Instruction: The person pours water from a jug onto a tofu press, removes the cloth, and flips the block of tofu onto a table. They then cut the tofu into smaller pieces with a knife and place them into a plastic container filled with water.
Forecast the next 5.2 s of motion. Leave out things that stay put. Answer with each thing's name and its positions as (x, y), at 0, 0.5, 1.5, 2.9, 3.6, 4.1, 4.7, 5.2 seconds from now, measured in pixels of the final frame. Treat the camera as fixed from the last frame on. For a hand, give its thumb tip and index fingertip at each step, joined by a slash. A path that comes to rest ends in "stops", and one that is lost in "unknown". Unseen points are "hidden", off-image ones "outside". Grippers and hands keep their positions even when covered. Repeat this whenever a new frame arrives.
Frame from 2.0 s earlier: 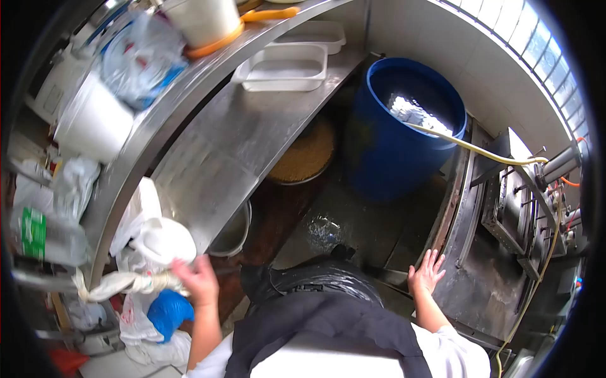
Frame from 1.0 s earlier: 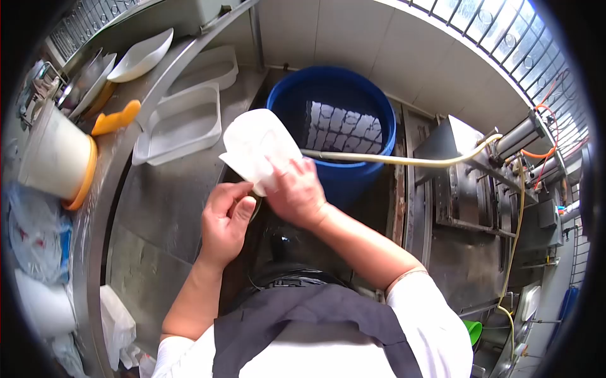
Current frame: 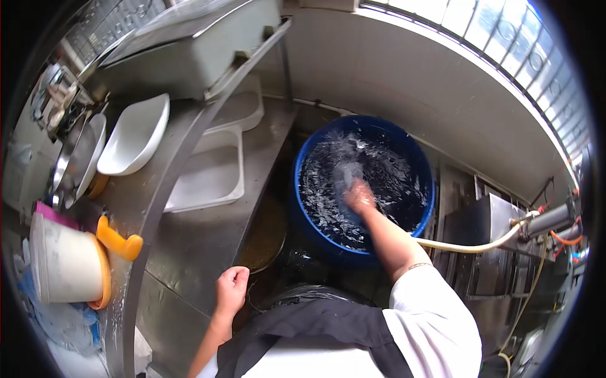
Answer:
white plastic jug scoop: (348, 180) (402, 163) (356, 172) (456, 323) (488, 318) outside outside (372, 353)
left hand: (245, 267)/(246, 270) (279, 250)/(276, 253) (279, 281)/(278, 282) (305, 343)/(303, 337) (339, 375)/(335, 371) outside outside (290, 364)/(287, 360)
right hand: (344, 186)/(356, 179) (453, 161)/(443, 154) (355, 178)/(360, 172) (478, 329)/(482, 323) (519, 327)/(514, 325) (442, 376)/(434, 375) outside (371, 369)/(383, 358)

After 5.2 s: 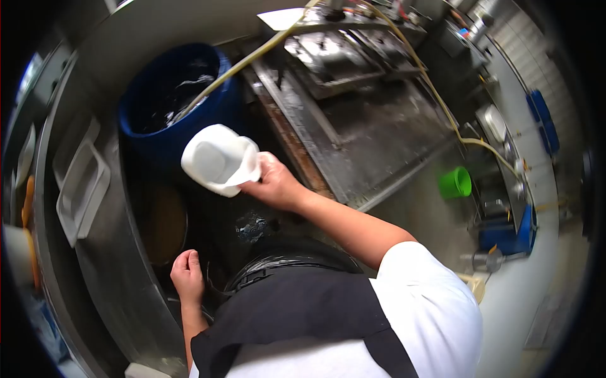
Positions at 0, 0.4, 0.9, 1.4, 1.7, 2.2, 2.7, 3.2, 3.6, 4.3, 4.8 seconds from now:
white plastic jug scoop: (220, 161) (151, 99) (180, 87) (167, 107) (150, 92) (212, 156) (288, 277) (294, 293) (325, 255) (193, 191) (176, 95)
left hand: (194, 250)/(194, 251) (166, 264)/(167, 264) (151, 271)/(154, 274) (153, 274)/(156, 276) (155, 284)/(158, 288) (170, 275)/(171, 277) (210, 317)/(211, 319) (218, 339)/(217, 337) (189, 338)/(189, 336) (172, 330)/(173, 330) (154, 301)/(156, 303)
right hand: (241, 180)/(243, 162) (181, 104)/(180, 93) (181, 101)/(179, 97) (166, 111)/(169, 104) (146, 71)/(158, 74) (218, 107)/(227, 104) (294, 277)/(291, 262) (267, 288)/(274, 279) (293, 224)/(305, 216) (190, 177)/(196, 157) (176, 103)/(174, 98)

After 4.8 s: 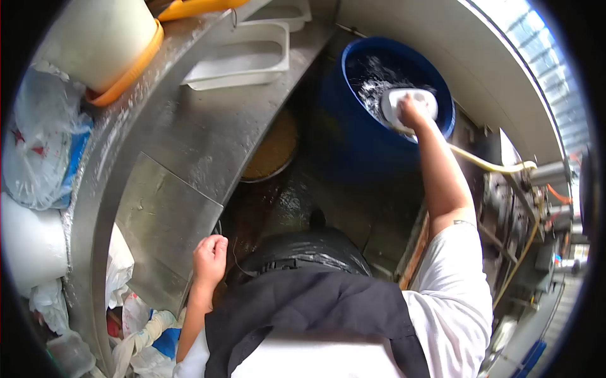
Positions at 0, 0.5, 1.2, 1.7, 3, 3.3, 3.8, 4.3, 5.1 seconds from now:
white plastic jug scoop: (408, 107) (377, 112) (422, 97) (267, 250) (358, 259) (449, 140) (404, 102) (381, 103) (428, 272)
left hand: (224, 237)/(221, 237) (239, 228)/(237, 231) (233, 246)/(230, 246) (210, 282)/(210, 282) (233, 266)/(233, 264) (239, 248)/(238, 247) (251, 215)/(247, 217) (269, 207)/(265, 210) (304, 227)/(297, 224)
right hand: (404, 113)/(403, 105) (374, 113)/(376, 106) (444, 85)/(442, 87) (268, 258)/(284, 253) (394, 239)/(392, 245) (458, 175)/(465, 165) (396, 114)/(394, 104) (378, 100)/(384, 99) (450, 276)/(456, 269)

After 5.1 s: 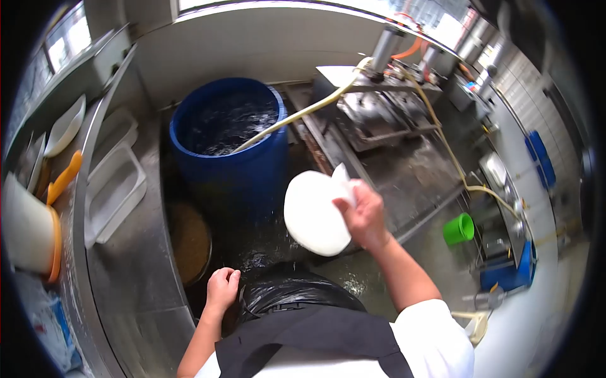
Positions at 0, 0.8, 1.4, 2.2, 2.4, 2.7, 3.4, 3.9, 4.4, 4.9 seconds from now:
white plastic jug scoop: (318, 212) (419, 291) (466, 236) (435, 264) (402, 293) (398, 289) (398, 267) (402, 275) (404, 270) (384, 202)
left hand: (237, 269)/(234, 272) (400, 279)/(392, 275) (414, 264)/(406, 260) (371, 257)/(365, 255) (376, 253)/(369, 251) (387, 247)/(380, 243) (364, 184)/(381, 197) (238, 222)/(222, 218) (330, 227)/(323, 232) (401, 229)/(396, 220)
right hand: (333, 196)/(341, 188) (436, 277)/(439, 268) (474, 208)/(478, 208) (434, 241)/(440, 238) (412, 279)/(417, 277) (409, 287)/(413, 285) (415, 264)/(419, 260) (411, 275)/(415, 272) (416, 261)/(420, 259) (417, 243)/(417, 221)

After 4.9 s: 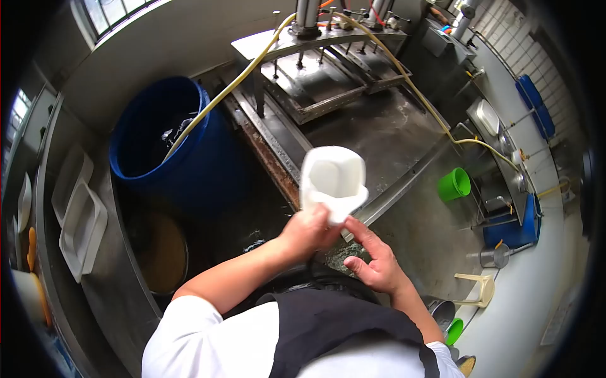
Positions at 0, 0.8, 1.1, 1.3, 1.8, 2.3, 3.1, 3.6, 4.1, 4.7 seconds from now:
white plastic jug scoop: (332, 183) (154, 130) stops
metal mould tray of tofu: (314, 88) (314, 88) (314, 88) (314, 88) (314, 88) (320, 91) (348, 117) (356, 138) stops
left hand: (338, 228)/(329, 217) (325, 133)/(316, 111) (337, 110)/(320, 91) (337, 112)/(319, 93) (339, 115)/(321, 94) (352, 117)/(345, 95) (388, 143)/(376, 143) (346, 159)/(332, 161) (337, 161)/(331, 170) (342, 161)/(336, 169)
right hand: (348, 255)/(353, 221) (371, 186)/(369, 182) (368, 111)/(369, 111) (366, 34)/(363, 21) (349, 28)/(351, 17) (402, 178)/(403, 162) (393, 108)/(393, 108) (394, 128)/(385, 114) (343, 12)/(343, 8) (365, 25)/(365, 23)

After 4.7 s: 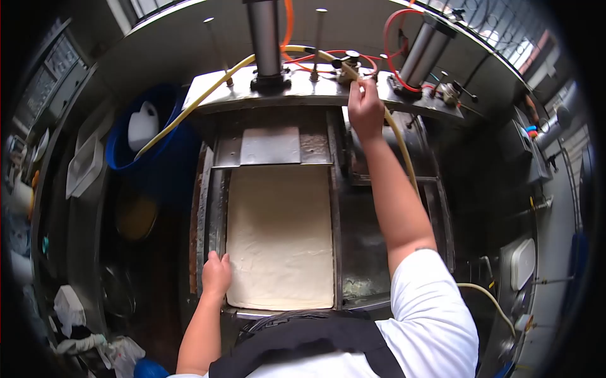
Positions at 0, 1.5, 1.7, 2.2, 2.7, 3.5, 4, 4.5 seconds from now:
white plastic jug scoop: (143, 127) (143, 127) (143, 127) (143, 127) (143, 127) hidden hidden (152, 147)
metal mould tray of tofu: (280, 234) (269, 241) (269, 241) (269, 241) hidden hidden hidden hidden
left hand: (227, 254)/(218, 257) (191, 309)/(192, 307) (170, 343)/(172, 344) (125, 324)/(123, 320) (96, 293)/(96, 295) unknown
right hand: (353, 84)/(358, 81) (262, 261)/(260, 231) (256, 261)/(257, 232) (125, 205)/(126, 198) (156, 125)/(158, 103) unknown

